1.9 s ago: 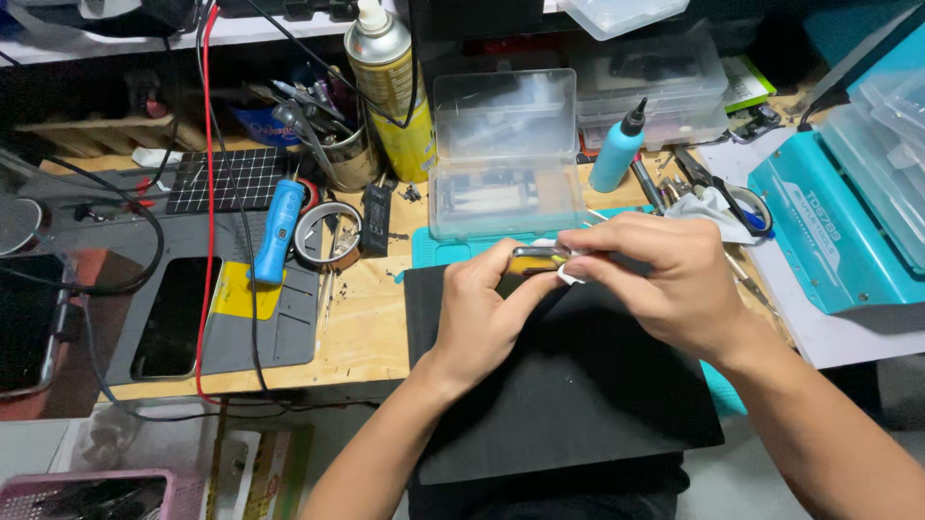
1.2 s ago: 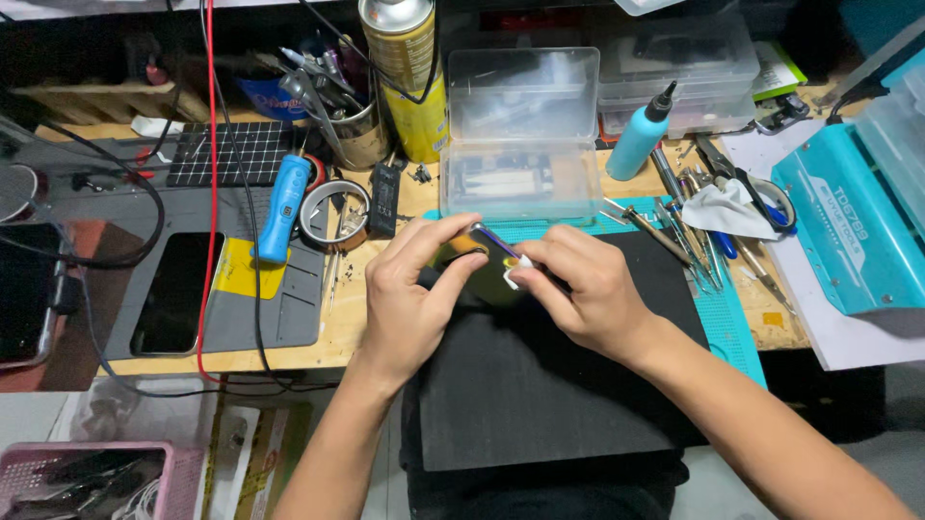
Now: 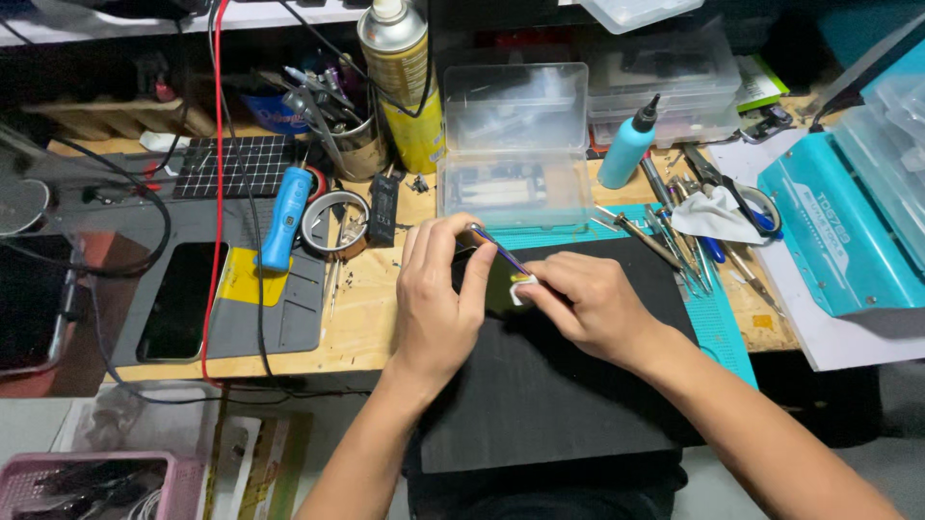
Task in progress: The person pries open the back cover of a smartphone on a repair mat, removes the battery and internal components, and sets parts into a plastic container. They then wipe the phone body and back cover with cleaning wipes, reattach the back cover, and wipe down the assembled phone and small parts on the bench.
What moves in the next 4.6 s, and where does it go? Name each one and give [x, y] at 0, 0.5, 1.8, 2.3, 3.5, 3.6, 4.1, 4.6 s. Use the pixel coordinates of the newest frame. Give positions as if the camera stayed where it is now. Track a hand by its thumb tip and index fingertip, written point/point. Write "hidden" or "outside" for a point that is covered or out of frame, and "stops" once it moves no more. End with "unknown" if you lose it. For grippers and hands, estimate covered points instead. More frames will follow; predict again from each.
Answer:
smartphone with iridescent gold back: [502, 272] [430, 255] [463, 295] [459, 300] [435, 273] [430, 270] [470, 262] [502, 256]
small white cleaning wipe: [522, 287] [489, 291] [442, 246] [433, 222] [522, 323] [548, 295] [509, 279] [528, 253]
left hand: [485, 247]/[473, 226] [408, 226]/[394, 200] [394, 243]/[443, 195] [397, 246]/[444, 200] [364, 225]/[435, 194] [361, 224]/[430, 195] [441, 231]/[451, 209] [494, 266]/[493, 237]
right hand: [525, 290]/[527, 276] [496, 311]/[498, 280] [454, 282]/[440, 274] [443, 255]/[433, 242] [524, 309]/[518, 298] [551, 288]/[548, 279] [518, 275]/[522, 259] [542, 251]/[541, 228]

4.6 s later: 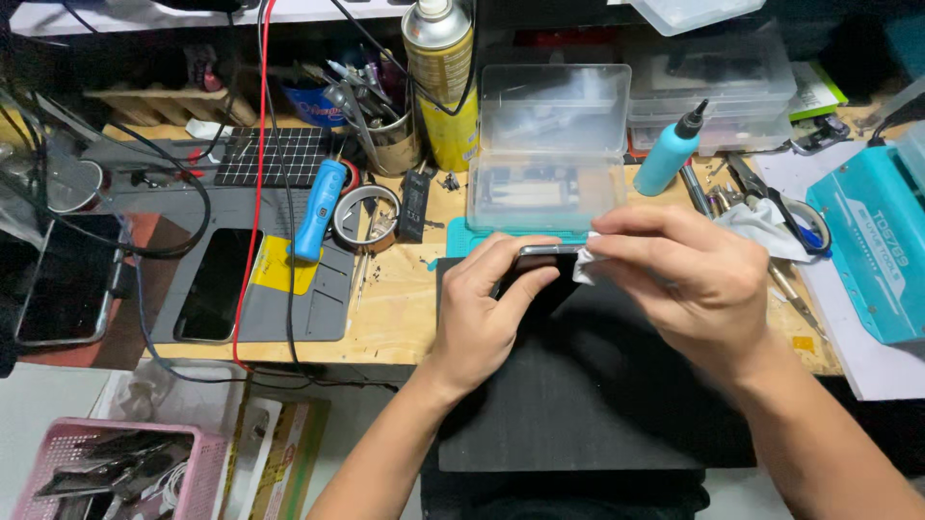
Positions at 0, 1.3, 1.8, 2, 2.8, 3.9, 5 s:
smartphone with iridescent gold back: [556, 263] [531, 265] [489, 289] [485, 286] [529, 273] [489, 286] [571, 180]
small white cleaning wipe: [585, 261] [557, 266] [537, 292] [546, 285] [549, 262] [542, 284] [656, 262]
left hand: [546, 272]/[547, 243] [537, 277]/[530, 240] [444, 286]/[444, 259] [434, 276]/[429, 257] [560, 281]/[551, 266] [444, 288]/[439, 261] [511, 195]/[518, 169]
right hand: [599, 260]/[602, 236] [577, 261]/[570, 238] [543, 291]/[540, 274] [556, 287]/[550, 270] [566, 261]/[553, 241] [547, 285]/[544, 271] [643, 197]/[642, 146]

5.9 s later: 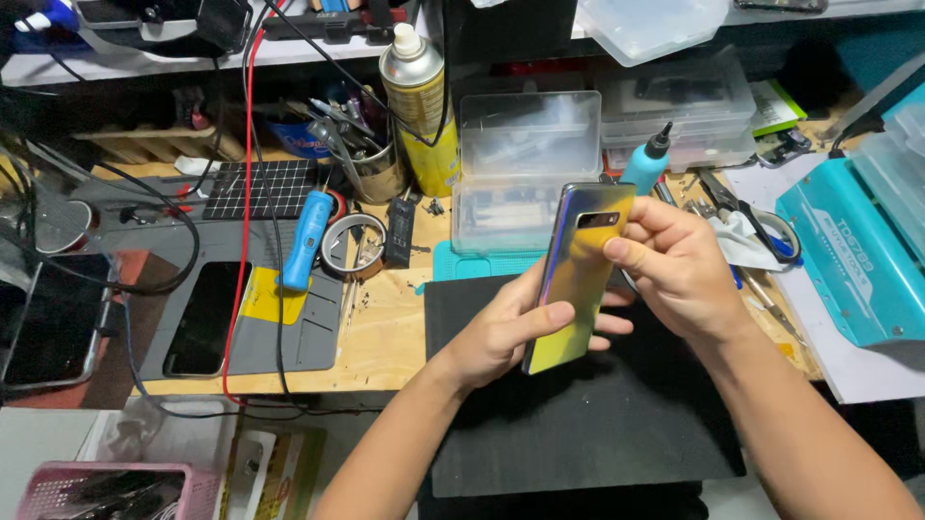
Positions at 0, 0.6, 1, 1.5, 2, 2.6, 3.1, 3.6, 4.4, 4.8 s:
smartphone with iridescent gold back: [578, 276] [576, 243] [563, 198] [529, 206] [524, 210] [536, 209] stops
left hand: [567, 311]/[594, 252] [550, 303]/[537, 193] [495, 247]/[465, 159] [483, 251]/[468, 239] [501, 258]/[494, 233] [507, 266]/[499, 223] [510, 227]/[502, 210] [537, 266]/[514, 228] [521, 253]/[518, 219] [543, 259]/[510, 210]
right hand: [612, 243]/[597, 218] [632, 221]/[619, 206] [620, 192]/[613, 172] [568, 201]/[583, 175] [557, 199]/[583, 191] [486, 92]/[502, 58] [539, 234]/[544, 227] [564, 264]/[543, 221] [572, 270]/[570, 247] [572, 230]/[552, 256]

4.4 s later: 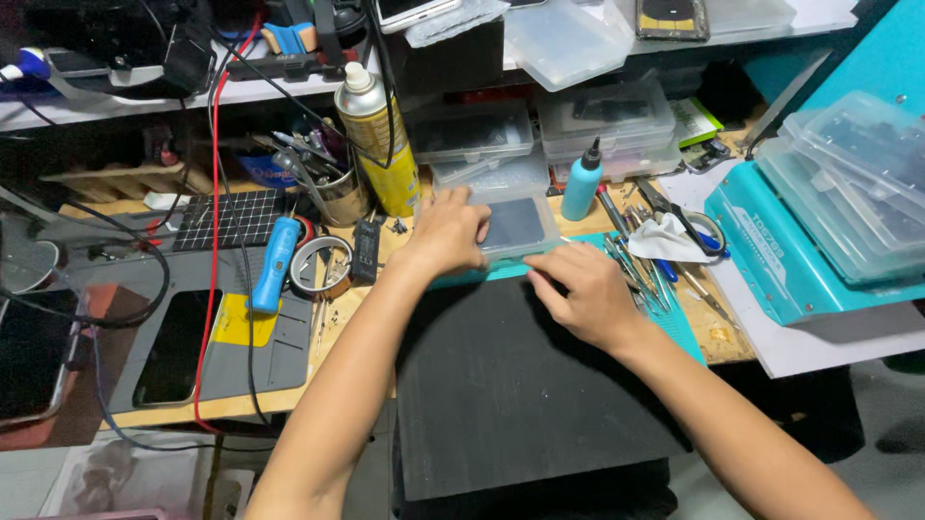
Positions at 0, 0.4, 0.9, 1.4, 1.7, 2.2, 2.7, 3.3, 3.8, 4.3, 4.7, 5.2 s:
smartphone with iridescent gold back: [502, 224] [502, 224] [495, 154] [463, 123] stops
clear plastic hinged case: [494, 225] [495, 223] [496, 153] [463, 127] stops
clear plastic box of phone parts: hidden hidden [476, 231] [476, 231] [474, 225] [474, 225] [461, 224] [449, 219] stops
left hand: [486, 265]/[481, 233] [505, 268]/[472, 225] [479, 192]/[453, 153] [416, 221]/[413, 217] [438, 232]/[416, 212] [447, 241]/[407, 200] [431, 234]/[418, 211] [469, 208]/[460, 169] [488, 229]/[469, 183] [489, 235]/[490, 190] [494, 245]/[502, 197] [462, 233]/[454, 219]
right hand: [531, 276]/[528, 255] [528, 239]/[512, 264] [508, 143]/[495, 162] [462, 130]/[452, 158] [512, 205]/[528, 198] [518, 242]/[539, 212] [517, 246]/[532, 212] [477, 271]/[478, 217] [501, 208]/[470, 179] [506, 219]/[457, 209] [507, 226]/[478, 220] [578, 234]/[601, 251]

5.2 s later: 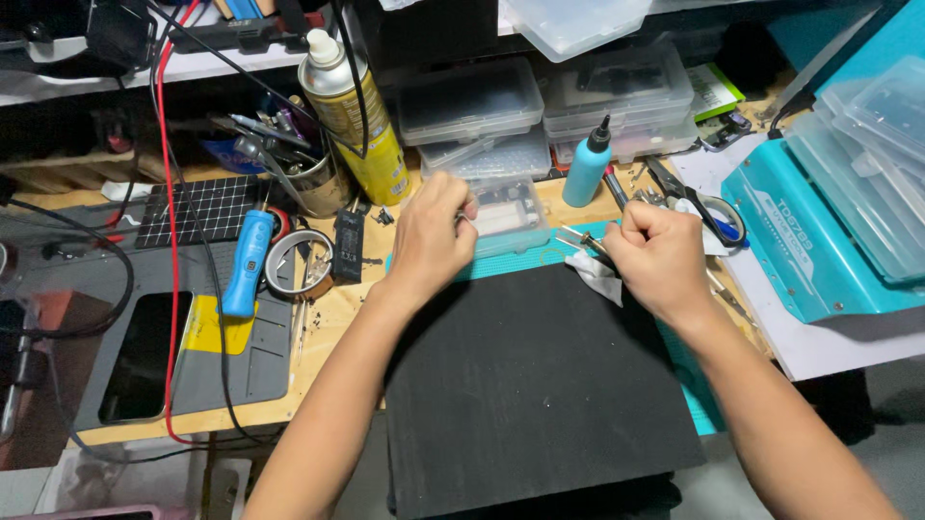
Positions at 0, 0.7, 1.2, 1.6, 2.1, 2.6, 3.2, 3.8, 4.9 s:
clear plastic box of phone parts: [491, 215] [453, 219] [430, 210] [413, 211] [414, 225] [428, 236] [425, 243] [466, 226] [471, 235]
small thin metal part: hidden hidden hidden [499, 204] [526, 190] [520, 201] [497, 190] [485, 190] hidden
left hand: [472, 224]/[463, 209] [448, 262]/[426, 175] [420, 263]/[395, 174] [405, 261]/[376, 176] [408, 275]/[382, 189] [422, 282]/[401, 199] [417, 291]/[402, 205] [470, 247]/[440, 175] [468, 278]/[453, 196]
right hand: [606, 226]/[633, 246] [566, 238]/[572, 223] [566, 217]/[568, 207] [508, 211]/[516, 204] [520, 203]/[535, 195] [528, 189]/[540, 187] [497, 189]/[504, 186] [490, 199]/[492, 192] [466, 177]/[463, 175]

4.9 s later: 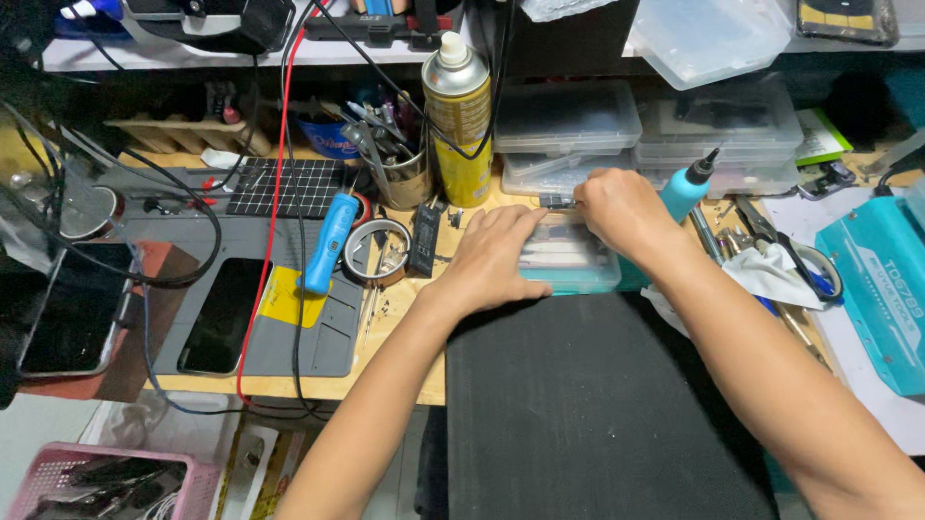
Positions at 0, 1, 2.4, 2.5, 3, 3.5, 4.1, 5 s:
clear plastic box of phone parts: [552, 251] [532, 256] stops
black phone battery: [422, 241] [422, 241] [415, 242] [414, 242] [412, 246] [419, 261] [411, 276] [600, 330]
roll of copper-brown tape: [377, 253] [377, 253] [365, 255] [365, 256] [359, 263] [348, 260] [340, 257] [360, 264]
left hand: [544, 293]/[542, 209] [590, 346]/[585, 300] [392, 306]/[381, 277] [386, 298]/[376, 274] [376, 300]/[374, 286] [364, 299]/[363, 288] [362, 291]/[358, 277] [593, 343]/[585, 329]
right hand: [566, 193]/[562, 191] [586, 229]/[593, 221] [424, 301]/[423, 293] [413, 299]/[411, 290] [392, 281]/[390, 257] [396, 247]/[392, 220] [376, 257]/[388, 257] [619, 334]/[619, 296]

